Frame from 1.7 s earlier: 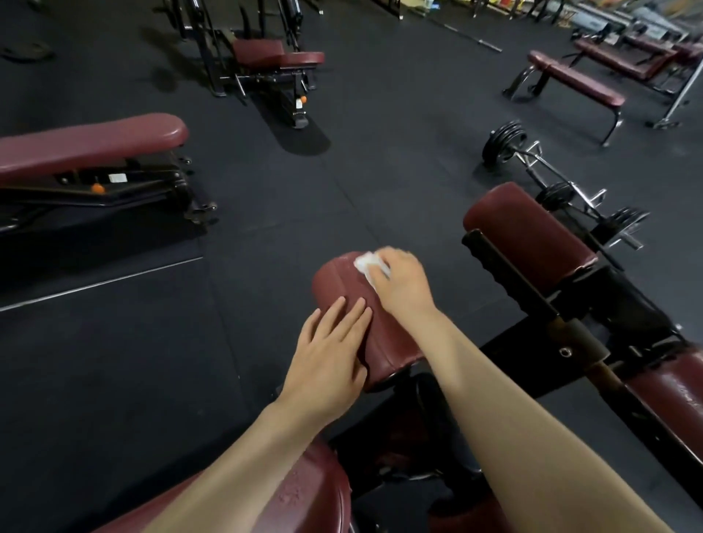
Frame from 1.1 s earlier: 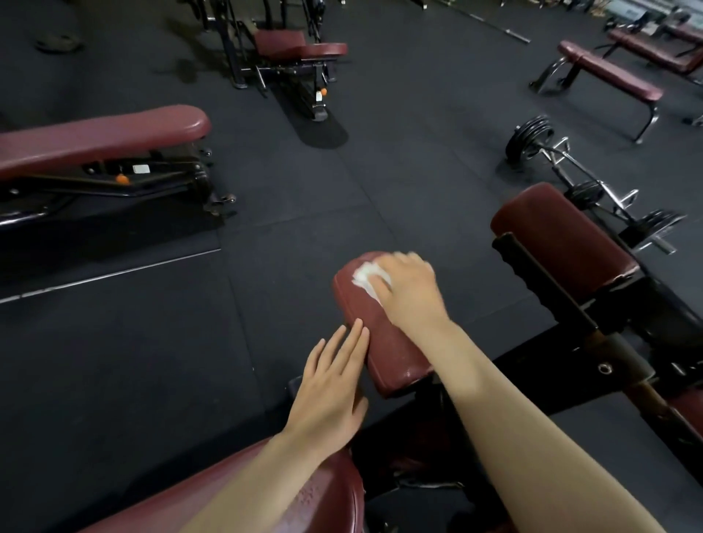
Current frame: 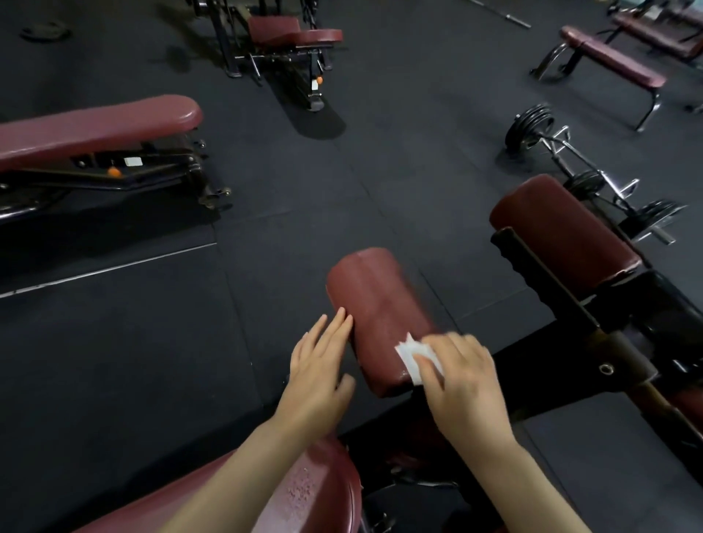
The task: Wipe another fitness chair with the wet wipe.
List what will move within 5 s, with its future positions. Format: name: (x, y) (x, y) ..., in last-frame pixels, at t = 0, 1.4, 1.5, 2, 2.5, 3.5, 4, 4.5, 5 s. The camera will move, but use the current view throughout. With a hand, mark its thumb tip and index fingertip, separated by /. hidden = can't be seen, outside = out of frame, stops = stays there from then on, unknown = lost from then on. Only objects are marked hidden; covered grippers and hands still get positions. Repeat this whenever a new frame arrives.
white wet wipe: (415, 356) (416, 341) (391, 289) (389, 352) (360, 268) (404, 362) (367, 282) (354, 244) (397, 323)
left hand: (341, 375)/(349, 310) (353, 364)/(361, 296) (352, 367)/(361, 299) (330, 380)/(340, 317) (338, 358)/(351, 291) (330, 372)/(336, 309) (335, 376)/(342, 313) (328, 370)/(332, 314) (341, 349)/(344, 285)
right hand: (424, 356)/(424, 354) (425, 336)/(422, 338) (395, 283)/(400, 288) (405, 351)/(400, 352) (369, 267)/(372, 267) (422, 358)/(417, 360) (375, 277)/(373, 271) (360, 239)/(362, 234) (405, 320)/(406, 323)

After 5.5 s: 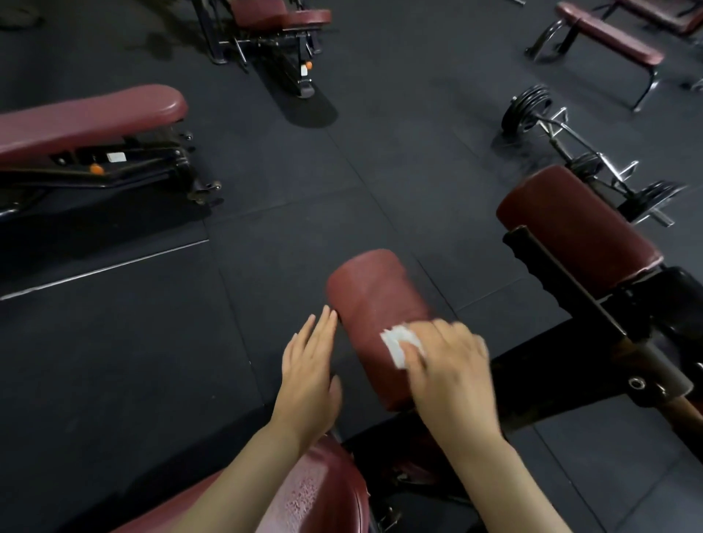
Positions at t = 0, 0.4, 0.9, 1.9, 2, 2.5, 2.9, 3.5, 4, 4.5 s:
white wet wipe: (399, 343) (349, 246) (355, 302) (346, 241) (351, 251) (417, 347) (443, 448) outside outside (313, 452)
left hand: (323, 375)/(329, 309) (342, 359)/(347, 289) (323, 376)/(331, 307) (333, 362)/(339, 297) (333, 364)/(338, 299) (340, 398)/(350, 329) (334, 481)/(348, 410) outside outside outside
right hand: (410, 346)/(409, 340) (352, 239)/(361, 241) (353, 298)/(364, 299) (350, 237)/(356, 236) (356, 244)/(364, 244) (428, 343)/(428, 348) (464, 451)/(457, 447) outside outside (315, 458)/(322, 454)

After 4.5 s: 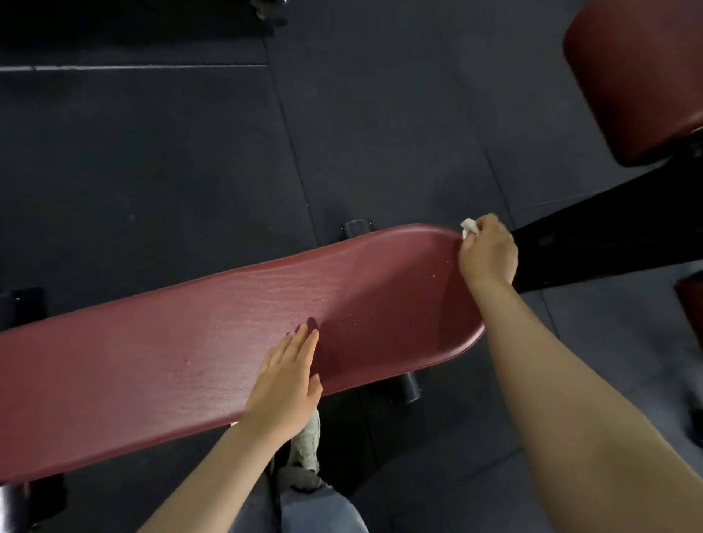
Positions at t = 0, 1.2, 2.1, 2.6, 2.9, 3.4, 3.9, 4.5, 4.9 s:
white wet wipe: (469, 227) (165, 334) (388, 279) (145, 380) (313, 305) (320, 319) (293, 342) (300, 351) (250, 402)
left hand: (317, 367)/(312, 321) (225, 424)/(215, 379) (259, 422)/(251, 377) (202, 460)/(194, 411) (216, 457)/(207, 409) (214, 454)/(206, 407) (209, 463)/(198, 417) (204, 466)/(192, 421) (207, 475)/(194, 425)
right hand: (474, 230)/(477, 232) (190, 323)/(172, 323) (399, 298)/(397, 282) (166, 375)/(157, 372) (323, 306)/(320, 305) (329, 336)/(324, 324) (291, 348)/(295, 340) (313, 370)/(305, 363) (272, 400)/(247, 388)

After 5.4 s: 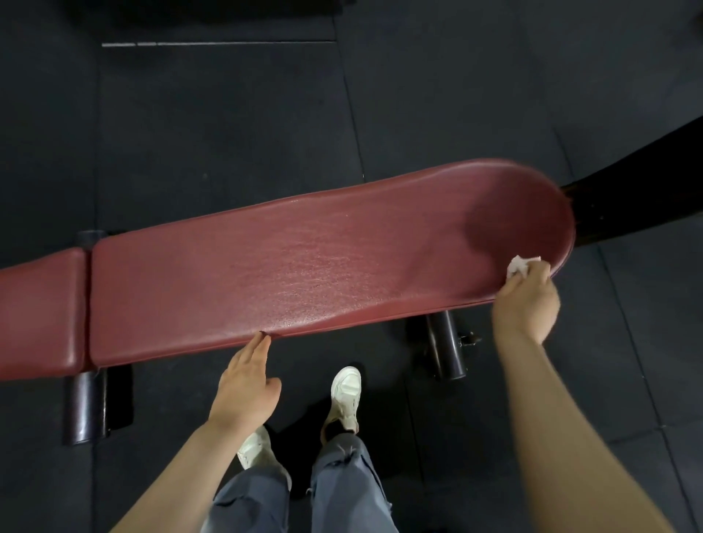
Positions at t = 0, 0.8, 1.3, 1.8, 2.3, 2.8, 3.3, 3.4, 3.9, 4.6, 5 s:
white wet wipe: (521, 267) (311, 331) (504, 279) (557, 256) (550, 184) (524, 168) (542, 257) (538, 251) (492, 201) (458, 195) (448, 200)
left hand: (268, 377)/(263, 330) (259, 379)/(254, 334) (359, 328)/(358, 285) (393, 313)/(396, 269) (399, 308)/(401, 264) (396, 307)/(401, 264) (392, 305)/(400, 261) (389, 305)/(396, 261) (383, 307)/(392, 263) (376, 306)/(377, 262) (372, 306)/(378, 264)
right hand: (519, 278)/(521, 276) (325, 332)/(310, 329) (524, 299)/(509, 286) (557, 264)/(556, 262) (560, 186)/(556, 187) (528, 165)/(527, 173) (546, 275)/(540, 264) (538, 269)/(535, 261) (504, 210)/(498, 204) (473, 200)/(470, 193) (462, 210)/(455, 204)

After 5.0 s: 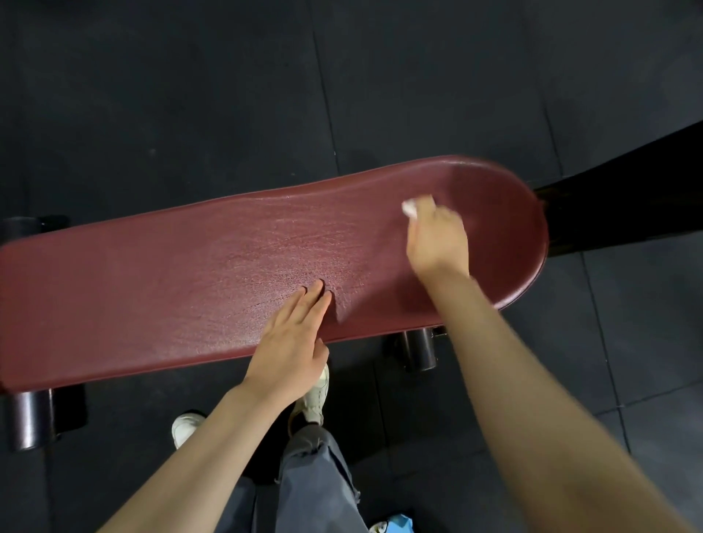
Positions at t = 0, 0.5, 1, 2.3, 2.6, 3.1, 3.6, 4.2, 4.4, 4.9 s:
white wet wipe: (410, 208) (397, 307) (371, 189) (344, 165) (332, 322) (294, 234) (264, 195) (234, 204) (257, 360) (214, 317)
left hand: (320, 333)/(326, 284) (294, 339)/(293, 288) (284, 351)/(283, 299) (257, 360)/(254, 310) (257, 360)/(253, 311) (250, 362)/(243, 313) (240, 359)/(228, 313) (224, 357)/(207, 312) (201, 360)/(180, 318) (183, 365)/(160, 324)
right hand: (424, 220)/(417, 212) (410, 330)/(396, 319) (393, 199)/(388, 187) (355, 166)/(356, 155) (356, 339)/(340, 336) (306, 237)/(303, 226) (284, 193)/(282, 190) (262, 197)/(255, 191) (269, 348)/(254, 354) (236, 300)/(216, 301)

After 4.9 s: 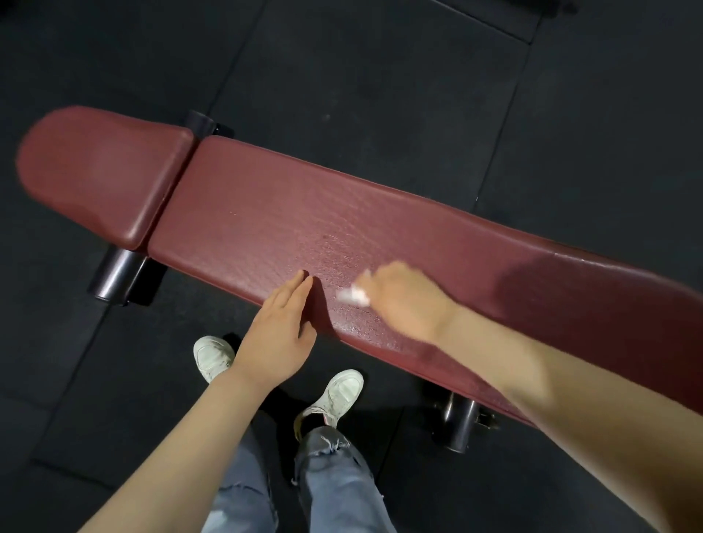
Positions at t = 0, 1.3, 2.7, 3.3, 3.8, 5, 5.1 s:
white wet wipe: (354, 296) (344, 191) (350, 181) (327, 167) (191, 136) (365, 222) (299, 195)
left hand: (305, 323)/(307, 274) (269, 310)/(272, 267) (193, 214)/(214, 181) (161, 205)/(181, 177) (128, 206)/(156, 179) (120, 264)/(147, 236) (119, 266)/(146, 239)
right hand: (381, 293)/(363, 283) (368, 206)/(362, 193) (363, 178)/(366, 184) (329, 180)/(340, 176) (207, 142)/(209, 141) (358, 242)/(369, 239) (297, 223)/(304, 215)

